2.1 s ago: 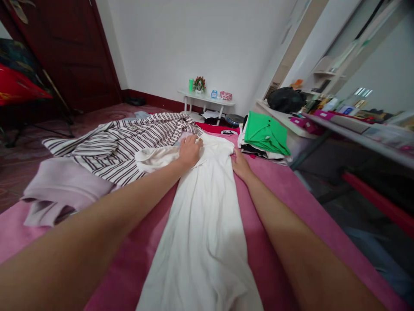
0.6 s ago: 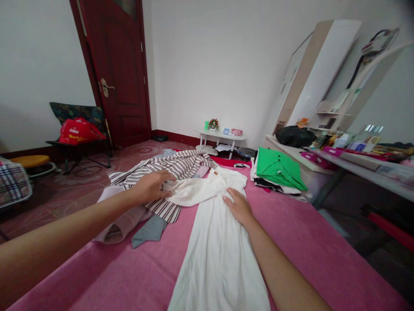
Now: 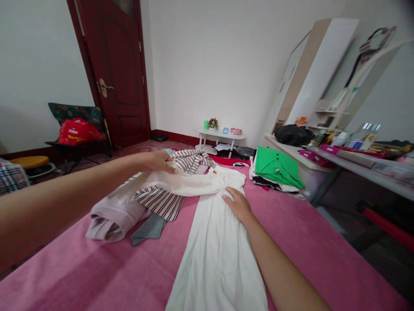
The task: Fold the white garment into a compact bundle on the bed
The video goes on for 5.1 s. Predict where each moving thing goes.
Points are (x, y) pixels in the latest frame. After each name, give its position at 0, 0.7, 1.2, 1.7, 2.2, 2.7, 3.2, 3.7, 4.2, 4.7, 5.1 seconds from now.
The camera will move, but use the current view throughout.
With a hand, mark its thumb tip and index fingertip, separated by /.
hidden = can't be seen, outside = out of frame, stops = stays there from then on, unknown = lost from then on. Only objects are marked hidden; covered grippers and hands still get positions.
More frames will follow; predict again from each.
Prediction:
white long-sleeved garment: (217, 232) (222, 234) (221, 230) (220, 244) (216, 239) (218, 241) (221, 236) (222, 245) (222, 249) (217, 253) (216, 253)
left hand: (177, 172)/(172, 170) (234, 207)/(242, 204) (219, 195)/(225, 193) (220, 195)/(223, 194) (219, 196)/(223, 194) (220, 188)/(222, 196) (228, 184)/(221, 200) (238, 225)/(244, 217) (219, 262)/(228, 257) unknown
right hand: (225, 195)/(225, 189) (239, 188)/(246, 179) (237, 180)/(235, 175) (236, 204)/(227, 196) (210, 304)/(193, 258) (232, 215)/(231, 211) (254, 203)/(253, 201) (252, 209)/(250, 198) (255, 252)/(247, 244) outside (231, 283)/(216, 251)

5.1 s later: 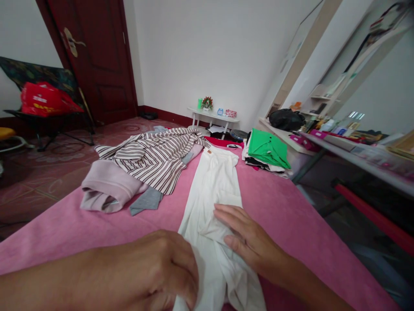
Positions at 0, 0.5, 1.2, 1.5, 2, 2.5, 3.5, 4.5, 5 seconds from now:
left hand: (184, 306)/outside (211, 193)/(204, 190) (219, 234)/(224, 219) (191, 264)/(194, 272) (191, 293)/(210, 301) unknown
right hand: (226, 240)/(213, 217) (235, 196)/(230, 193) (238, 236)/(239, 236) (248, 252)/(246, 253) (225, 235)/(216, 220) (281, 192)/(290, 181) (235, 231)/(231, 224) (232, 240)/(229, 215) (233, 230)/(226, 224)

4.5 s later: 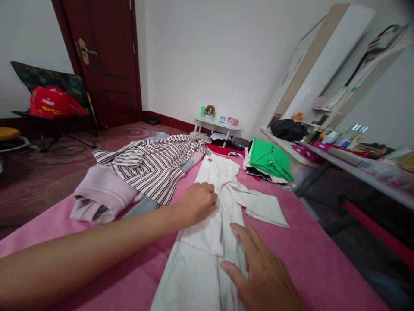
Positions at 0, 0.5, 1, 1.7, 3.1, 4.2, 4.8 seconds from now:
white long-sleeved garment: (208, 229) (214, 231) (218, 229) (214, 228) (209, 231) (214, 223) (215, 230)
left hand: (215, 209)/(212, 207) (208, 219)/(228, 214) (208, 228)/(225, 228) (194, 229)/(203, 207) (165, 224)/(172, 223) outside/(188, 310) (224, 209)/(219, 193)
right hand: (231, 261)/(228, 232) (232, 251)/(225, 243) (271, 187)/(271, 191) (233, 205)/(230, 204) (223, 198)/(214, 188) (234, 242)/(223, 238) (229, 219)/(229, 197)

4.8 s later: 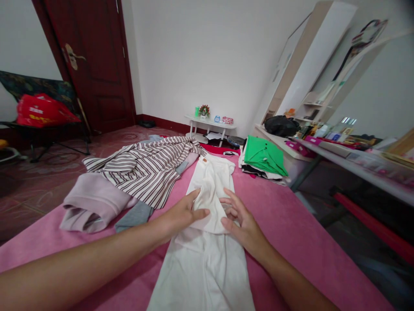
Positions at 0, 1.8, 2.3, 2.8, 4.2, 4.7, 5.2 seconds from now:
white long-sleeved garment: (208, 232) (213, 192) (212, 189) (214, 195) (215, 189) (223, 181) (225, 173)
left hand: (216, 210)/(212, 194) (203, 175)/(199, 170) (220, 186)/(223, 179) (209, 169)/(200, 163) (207, 176)/(193, 173) (228, 161)/(231, 165) (209, 157)/(214, 163)
right hand: (222, 219)/(222, 196) (229, 182)/(234, 177) (220, 184)/(216, 171) (224, 173)/(234, 170) unknown

